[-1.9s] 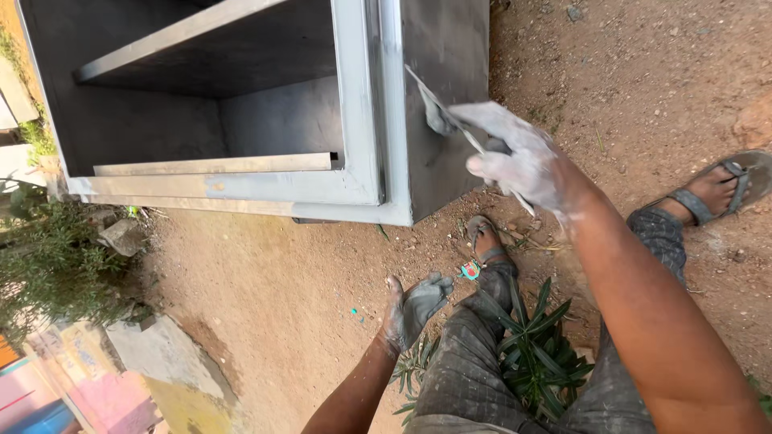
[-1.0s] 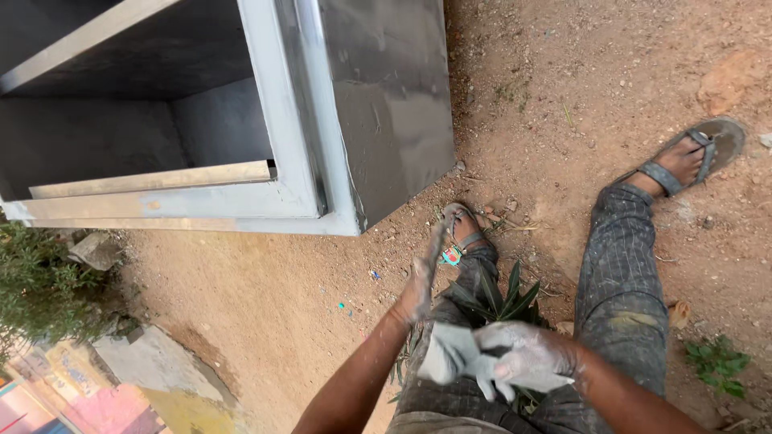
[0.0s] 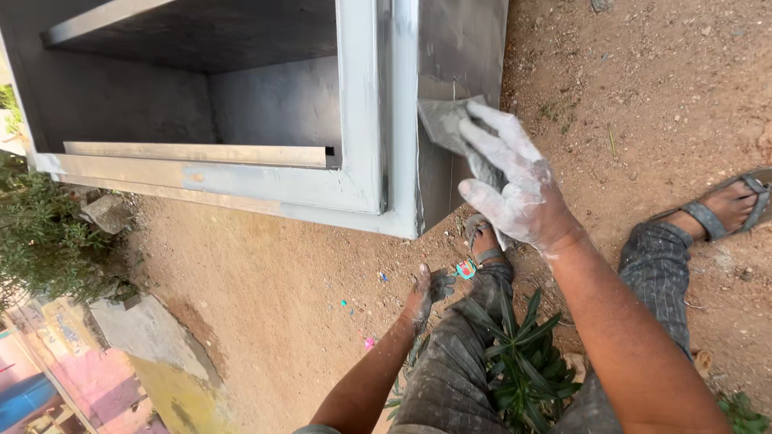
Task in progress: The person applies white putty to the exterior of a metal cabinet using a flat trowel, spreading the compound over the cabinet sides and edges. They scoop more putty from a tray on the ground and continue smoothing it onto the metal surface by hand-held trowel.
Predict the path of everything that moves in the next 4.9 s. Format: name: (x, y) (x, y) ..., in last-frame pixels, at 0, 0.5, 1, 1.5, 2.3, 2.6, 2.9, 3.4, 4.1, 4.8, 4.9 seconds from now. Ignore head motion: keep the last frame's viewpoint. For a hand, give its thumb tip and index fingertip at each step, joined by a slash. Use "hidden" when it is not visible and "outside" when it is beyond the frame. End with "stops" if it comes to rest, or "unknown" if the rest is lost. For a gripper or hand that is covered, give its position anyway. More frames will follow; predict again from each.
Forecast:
flat metal putty trowel: (458, 130) (515, 205) (474, 231) (460, 47) (522, 133) (490, 155) (476, 245) (475, 105) (526, 162) (489, 252) (510, 253)
left hand: (424, 253)/(455, 259) (437, 261)/(467, 271) (438, 264)/(467, 279) (461, 261)/(486, 269) (433, 275)/(455, 284) (438, 289)/(458, 299) (435, 267)/(456, 275) (460, 280)/(474, 293) (447, 275)/(457, 283) (436, 256)/(455, 263) (447, 249)/(485, 254)
right hand: (466, 207)/(471, 152) (506, 238)/(501, 189) (472, 255)/(473, 205) (492, 117)/(465, 67) (515, 171)/(508, 127) (475, 181)/(486, 131) (472, 256)/(475, 215) (505, 144)/(487, 109) (522, 194)/(518, 156) (497, 268)/(499, 230) (521, 287)/(521, 248)

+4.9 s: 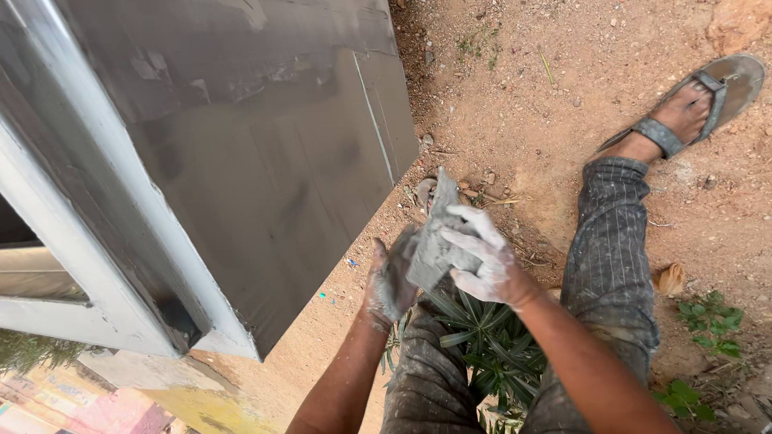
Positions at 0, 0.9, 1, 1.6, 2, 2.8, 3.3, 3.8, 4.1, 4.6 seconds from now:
flat metal putty trowel: (437, 234) (367, 20) (349, 14) (438, 281) (494, 206) (411, 126) (492, 266) outside outside (452, 343)
left hand: (373, 241)/(421, 227) (369, 285)/(425, 267) (359, 283)/(404, 272) (386, 211)/(457, 198) (393, 214)/(496, 195) (347, 285)/(379, 274) (404, 271)/(443, 235) (414, 348)/(536, 201) outside outside
right hand: (457, 267)/(446, 227) (406, 80)/(377, 10) (393, 62)/(355, 11) (479, 307)/(449, 287) (495, 261)/(467, 248) (421, 151)/(390, 123) (487, 295)/(466, 279) outside outside (484, 366)/(417, 332)

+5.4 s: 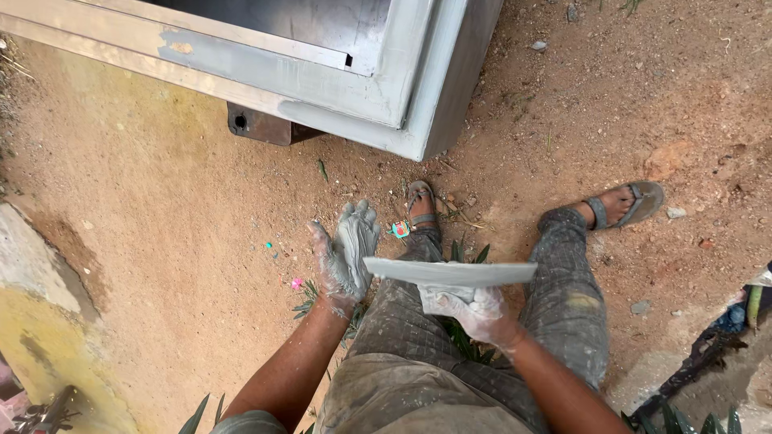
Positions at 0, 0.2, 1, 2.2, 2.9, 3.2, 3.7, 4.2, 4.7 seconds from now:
flat metal putty trowel: (449, 277) (399, 306) (457, 157) (238, 241) outside outside outside outside outside
left hand: (309, 226)/(352, 203) (313, 220)/(348, 190) (346, 223)/(384, 215) (168, 325)/(118, 238) outside outside outside outside outside
right hand: (443, 289)/(443, 256) (425, 335)/(417, 312) (469, 206)/(452, 159) (246, 311)/(257, 232) outside outside outside outside outside

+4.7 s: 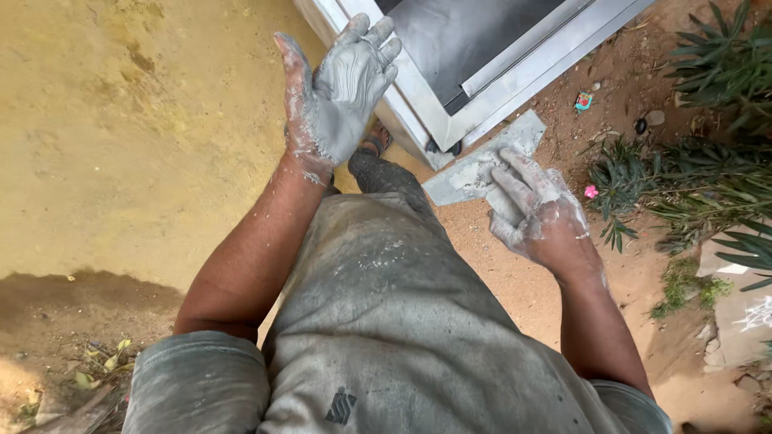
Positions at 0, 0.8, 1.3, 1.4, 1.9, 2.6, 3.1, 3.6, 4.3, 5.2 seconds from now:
flat metal putty trowel: (485, 169) (476, 172) (487, 122) (490, 117) (523, 119) (503, 123) (509, 165) (538, 84) (564, 58) outside
left hand: (281, 48)/(370, 20) (330, 48)/(402, 37) (330, 55)/(399, 43) (334, 55)/(402, 44) (352, 48)/(417, 36) (385, 1)/outside outside outside outside outside/(449, 24)
right hand: (496, 208)/(497, 164) (473, 207)/(470, 169) (492, 185)/(489, 146) (498, 182)/(495, 142) (532, 154)/(526, 117) (522, 163)/(514, 130) (513, 200)/(505, 169) (549, 142)/(539, 100) (585, 110)/(574, 68) (660, 34)/(697, 16)

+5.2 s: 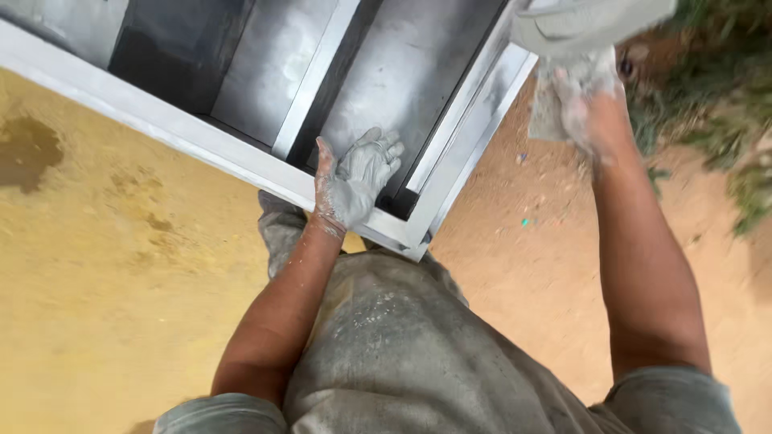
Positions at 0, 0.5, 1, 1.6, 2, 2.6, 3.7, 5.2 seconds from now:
flat metal putty trowel: (579, 36) (454, 242) (404, 326) (370, 250) (374, 257) (337, 258) (334, 232) (353, 209)
left hand: (315, 139)/(379, 130) (337, 125)/(364, 125) (299, 131)/(340, 163) (282, 166)/(283, 218) (286, 172)/(284, 223) (240, 139)/(248, 199) (235, 149)/(241, 202) outside/(275, 62)
right hand: (559, 79)/(588, 45) (430, 266)/(443, 240) (358, 341)/(397, 314) (330, 279)/(358, 255) (330, 292)/(355, 271) (306, 279)/(329, 256) (289, 266)/(313, 239) (300, 247)/(344, 223)

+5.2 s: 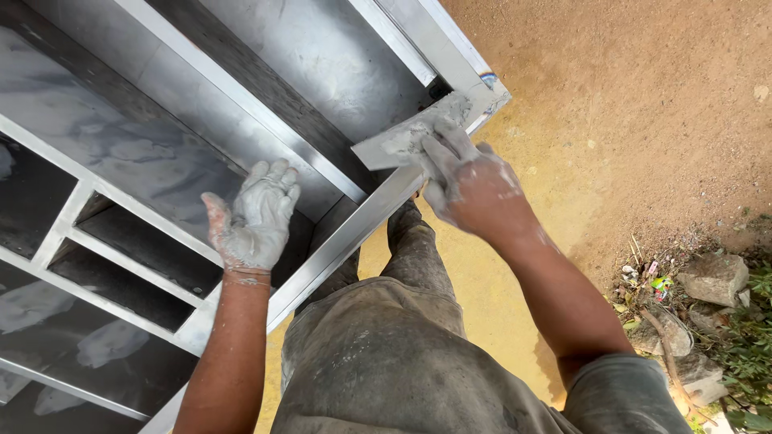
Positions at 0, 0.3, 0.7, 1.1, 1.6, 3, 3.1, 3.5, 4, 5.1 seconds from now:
flat metal putty trowel: (413, 137) (474, 204) (535, 144) (456, 62) (542, 104) (530, 56) (553, 64) (521, 189) (398, 243) (474, 267)
left hand: (199, 197)/(265, 164) (300, 156)/(383, 122) (210, 156)/(284, 60) (339, 252)/(374, 172) (351, 195)/(392, 131) (510, 236)/(468, 156) (537, 214)/(488, 142) (459, 187)/(391, 150) (443, 254)/(431, 247) (479, 317)/(462, 292)
right hand: (431, 199)/(423, 150) (485, 243)/(471, 198) (554, 182)/(528, 153) (527, 74)/(483, 66) (554, 139)/(536, 114) (564, 68)/(518, 59) (583, 86)/(528, 80) (575, 166)/(500, 191) (428, 73)/(369, 41) (546, 233)/(483, 197)

